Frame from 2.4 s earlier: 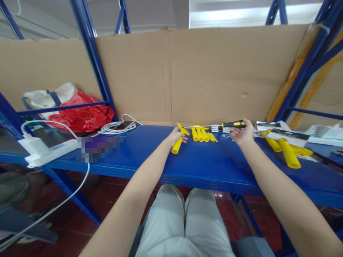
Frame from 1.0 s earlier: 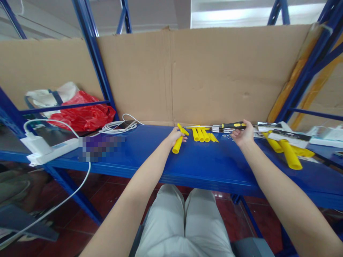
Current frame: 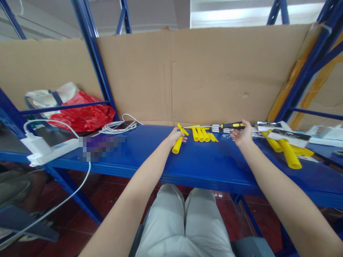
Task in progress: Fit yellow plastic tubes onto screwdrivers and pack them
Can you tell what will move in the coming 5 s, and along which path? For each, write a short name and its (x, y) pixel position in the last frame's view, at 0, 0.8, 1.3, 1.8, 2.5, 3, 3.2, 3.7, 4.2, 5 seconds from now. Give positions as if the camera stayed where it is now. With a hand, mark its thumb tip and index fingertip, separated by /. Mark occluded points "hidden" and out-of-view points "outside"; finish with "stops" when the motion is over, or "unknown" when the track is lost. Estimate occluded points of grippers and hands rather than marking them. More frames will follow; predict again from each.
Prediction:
right hand: (241, 116)/(241, 126) (242, 117)/(242, 126) (242, 116)/(241, 126) (242, 116)/(241, 124) (237, 121)/(237, 122) (238, 116)/(238, 126) (237, 120)/(240, 126) (236, 121)/(237, 127) (236, 122)/(239, 126) (235, 120)/(234, 125)

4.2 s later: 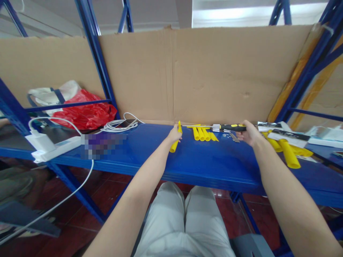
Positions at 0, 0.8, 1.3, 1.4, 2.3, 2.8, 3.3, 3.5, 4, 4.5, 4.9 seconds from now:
right hand: (236, 122)/(239, 126) (236, 119)/(234, 125) (235, 121)/(237, 125) (235, 121)/(236, 125) (236, 120)/(238, 126) (234, 121)/(235, 126) (230, 124)/(232, 126) (230, 124)/(234, 123) (235, 122)/(237, 122) stops

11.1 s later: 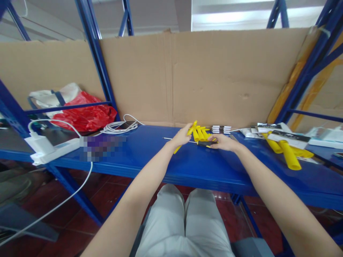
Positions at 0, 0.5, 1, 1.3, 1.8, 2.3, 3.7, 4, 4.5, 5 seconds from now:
yellow T-shaped scraper handle: (187, 136) (194, 137) (194, 137) (195, 137) (192, 136) (181, 129) (228, 140) (226, 139) (217, 128) (193, 130)
thin metal scraper blade: hidden hidden hidden hidden hidden hidden (232, 131) (234, 130) (228, 125) hidden
left hand: (190, 136)/(195, 124) (197, 141)/(204, 128) (198, 141)/(205, 128) (199, 142)/(205, 128) (196, 137)/(201, 123) (186, 124)/(182, 111) (230, 134)/(231, 130) (230, 134)/(231, 130) (218, 134)/(229, 125) (195, 131)/(207, 127)
right hand: (208, 146)/(209, 140) (203, 130)/(203, 132) (204, 130)/(205, 131) (205, 130)/(206, 131) (206, 130)/(206, 131) (234, 120)/(235, 121) (233, 136)/(232, 134) (239, 133)/(236, 131) (226, 124)/(227, 129) unknown

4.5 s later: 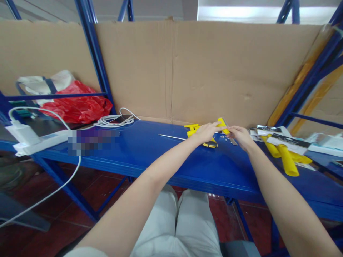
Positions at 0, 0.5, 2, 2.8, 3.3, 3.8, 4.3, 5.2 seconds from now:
yellow T-shaped scraper handle: (215, 128) (190, 128) (193, 136) (194, 136) (194, 137) (197, 137) (195, 137) (200, 142)
left hand: (216, 134)/(227, 126) (192, 130)/(205, 127) (188, 137)/(201, 132) (188, 138)/(201, 132) (191, 138)/(201, 134) (193, 140)/(205, 137) (189, 136)/(199, 130) (207, 140)/(213, 128)

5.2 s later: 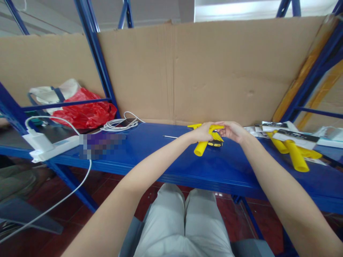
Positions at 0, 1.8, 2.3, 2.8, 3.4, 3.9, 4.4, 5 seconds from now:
yellow T-shaped scraper handle: (205, 141) (192, 131) (191, 132) (191, 132) (191, 132) (191, 132) hidden hidden
yellow scraper with black and white card sleeve: (296, 151) (296, 151) (296, 151) (295, 153) (295, 149) (241, 118) (198, 126) (194, 132)
left hand: (212, 139)/(217, 126) (197, 132)/(196, 131) (189, 120)/(190, 118) (182, 132)/(186, 131) (182, 134)/(188, 132) (189, 133)/(189, 122) (189, 125)/(187, 117) (193, 123)/(194, 122)

